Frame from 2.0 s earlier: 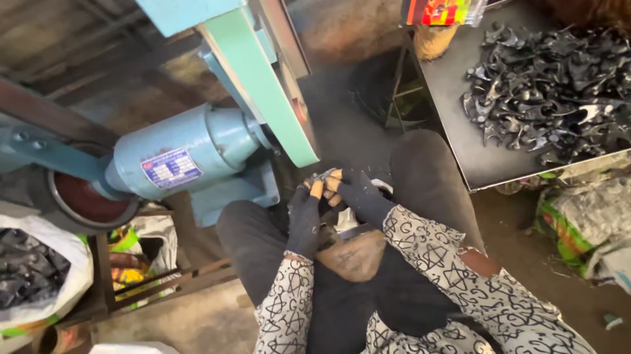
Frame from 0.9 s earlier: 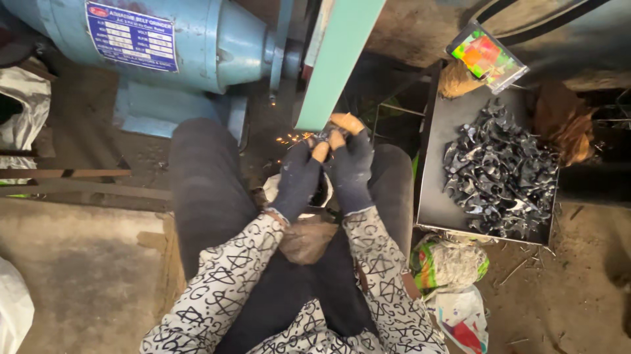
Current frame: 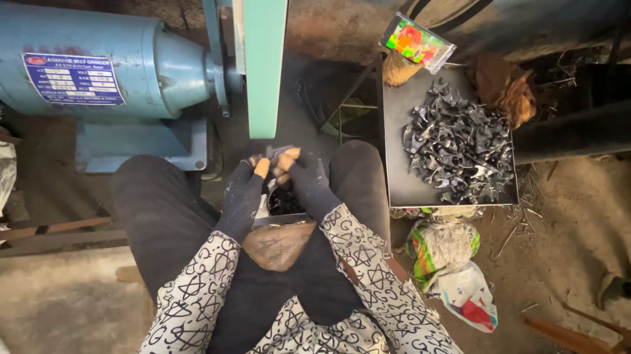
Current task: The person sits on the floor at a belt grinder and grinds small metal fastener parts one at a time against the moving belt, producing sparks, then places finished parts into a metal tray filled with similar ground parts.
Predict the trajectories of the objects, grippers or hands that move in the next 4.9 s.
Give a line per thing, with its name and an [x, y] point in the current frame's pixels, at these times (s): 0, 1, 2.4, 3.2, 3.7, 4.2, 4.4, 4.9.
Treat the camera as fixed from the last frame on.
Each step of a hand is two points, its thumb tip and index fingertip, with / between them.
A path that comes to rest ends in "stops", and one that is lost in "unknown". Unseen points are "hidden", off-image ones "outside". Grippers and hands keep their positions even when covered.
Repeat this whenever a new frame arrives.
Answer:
small forked metal part: [273, 154] [267, 155] [266, 148] [259, 138] [251, 137] [262, 147] [266, 142] [260, 156]
left hand: [265, 162]/[266, 157] [264, 159]/[271, 156] [272, 148]/[274, 150] [261, 142]/[261, 145] [245, 142]/[246, 144] [262, 153]/[267, 151] [251, 149]/[259, 146] [254, 154]/[257, 156]
right hand: [277, 155]/[273, 159] [270, 157]/[266, 159] [275, 156]/[266, 159] [266, 151]/[257, 143] [256, 145]/[255, 142] [260, 170]/[255, 144] [264, 155]/[255, 142] [257, 176]/[251, 146]

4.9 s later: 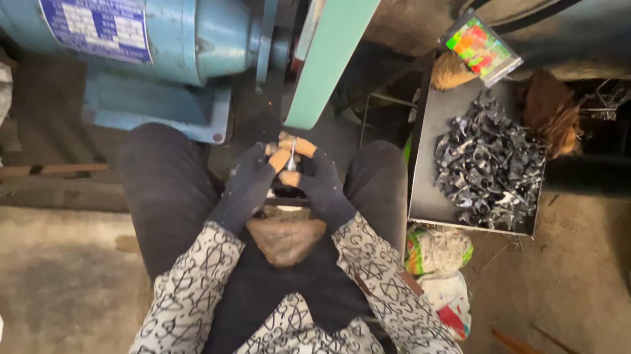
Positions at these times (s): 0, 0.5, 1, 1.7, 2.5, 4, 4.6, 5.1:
small forked metal part: [292, 157] [295, 154] [295, 131] [323, 173] hidden hidden hidden hidden
small forked metal part: hidden hidden hidden hidden hidden [299, 162] [316, 128] [286, 134]
left hand: [286, 154]/[288, 155] [284, 151]/[299, 157] [294, 152]/[296, 135] [318, 179]/[318, 169] [372, 240]/[378, 233] [302, 165]/[305, 153] [315, 141]/[315, 138] [275, 138]/[278, 131]
right hand: [285, 179]/[283, 145] [287, 174]/[284, 146] [288, 138]/[286, 135] [335, 192]/[341, 172] [439, 235]/[449, 219] [303, 163]/[297, 167] [325, 127]/[325, 115] [289, 144]/[283, 141]

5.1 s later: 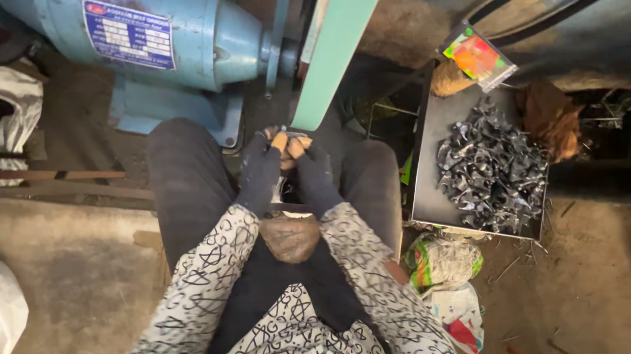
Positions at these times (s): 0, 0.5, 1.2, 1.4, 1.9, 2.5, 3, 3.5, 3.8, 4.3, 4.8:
small forked metal part: [293, 135] [285, 131] [310, 137] [297, 136] [302, 135] [303, 149] [303, 152] [301, 142] [298, 134] [298, 135] hidden
left hand: [283, 138]/[285, 132] [277, 132]/[280, 130] [315, 138]/[314, 142] [303, 140]/[308, 146] [296, 138]/[294, 137] [304, 161]/[308, 149] [294, 147]/[299, 136] [286, 149]/[303, 154] [299, 131]/[311, 134] [298, 137]/[293, 139] [335, 182]/[327, 169]
right hand: [295, 145]/[290, 142] [285, 138]/[285, 133] [318, 149]/[310, 145] [303, 148]/[296, 145] [304, 144]/[305, 140] [291, 170]/[291, 145] [291, 165]/[290, 140] [298, 153]/[292, 140] [303, 145]/[300, 134] [308, 150]/[308, 144] [461, 126]/[466, 120]

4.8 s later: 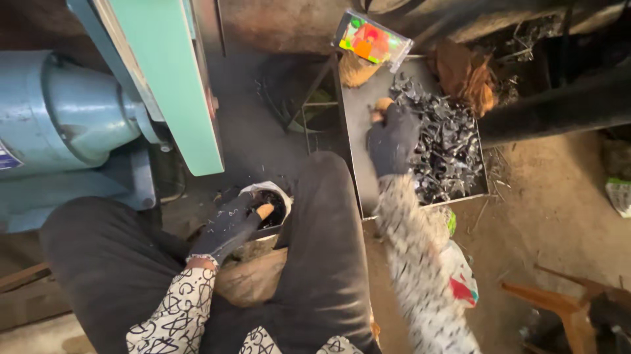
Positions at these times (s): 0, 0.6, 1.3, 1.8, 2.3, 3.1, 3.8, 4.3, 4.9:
small forked metal part: hidden [218, 208] [226, 179] [226, 166] [204, 173] [218, 187] [209, 174] [203, 175] [219, 182]
left hand: [268, 209]/[260, 196] [222, 243]/[211, 205] [218, 187]/[226, 181] [232, 173]/[234, 173] [195, 178]/[201, 174] [218, 187]/[219, 186] [210, 178]/[218, 175] [196, 185]/[198, 179] [203, 189]/[215, 184]
right hand: [375, 114]/[378, 107] [225, 222]/[222, 198] [229, 185]/[224, 186] [229, 154]/[224, 148] [211, 181]/[207, 178] [231, 196]/[225, 198] [217, 185]/[206, 185] [211, 182]/[212, 176] [214, 197]/[207, 180]

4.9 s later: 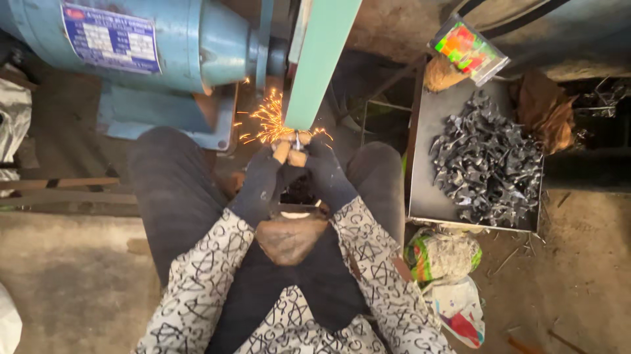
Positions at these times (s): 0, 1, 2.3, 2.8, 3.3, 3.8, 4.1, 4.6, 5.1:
small forked metal part: hidden hidden [456, 133] [293, 168] [305, 136] [301, 141] [288, 131] [289, 138] [306, 137]
left hand: [283, 143]/[293, 142] [297, 120]/[316, 124] [331, 183]/[326, 171] [297, 152]/[306, 151] [304, 142]/[305, 138] [291, 147]/[289, 136] [279, 130]/[280, 127] [279, 138]/[287, 148] [310, 140]/[312, 142]
right hand: [289, 154]/[285, 138] [291, 147]/[289, 141] [459, 128]/[462, 125] [290, 177]/[294, 163] [312, 141]/[314, 135] [305, 146]/[307, 141] [290, 145]/[289, 142] [296, 150]/[296, 142] [312, 148]/[305, 147]

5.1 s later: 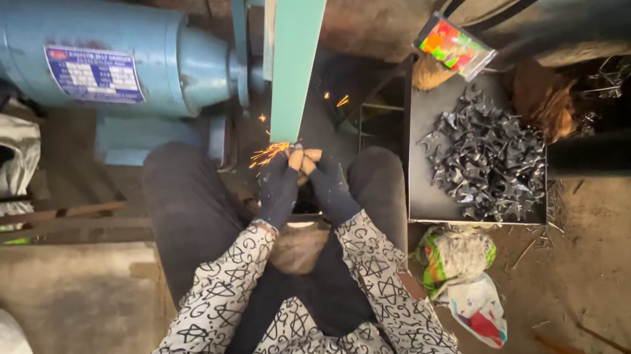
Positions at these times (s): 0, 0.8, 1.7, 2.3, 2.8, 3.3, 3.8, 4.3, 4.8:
small forked metal part: [295, 148] [286, 147] [285, 150] [284, 155] [282, 157] hidden hidden hidden hidden
small forked metal part: hidden hidden hidden hidden hidden hidden [390, 122] [283, 170] [294, 148]
left hand: [298, 151]/[302, 153] [284, 151]/[284, 151] [273, 154]/[283, 152] [268, 164]/[289, 167] [278, 153]/[289, 151] [303, 172]/[300, 166] [320, 181]/[318, 173] [280, 167]/[286, 168] [291, 156]/[292, 155]
right hand: [302, 159]/[296, 158] [294, 154]/[293, 151] [280, 162]/[272, 148] [280, 170]/[276, 153] [279, 169]/[278, 151] [363, 140]/[370, 128] [391, 131]/[394, 124] [292, 172]/[302, 166] [301, 150]/[308, 140]

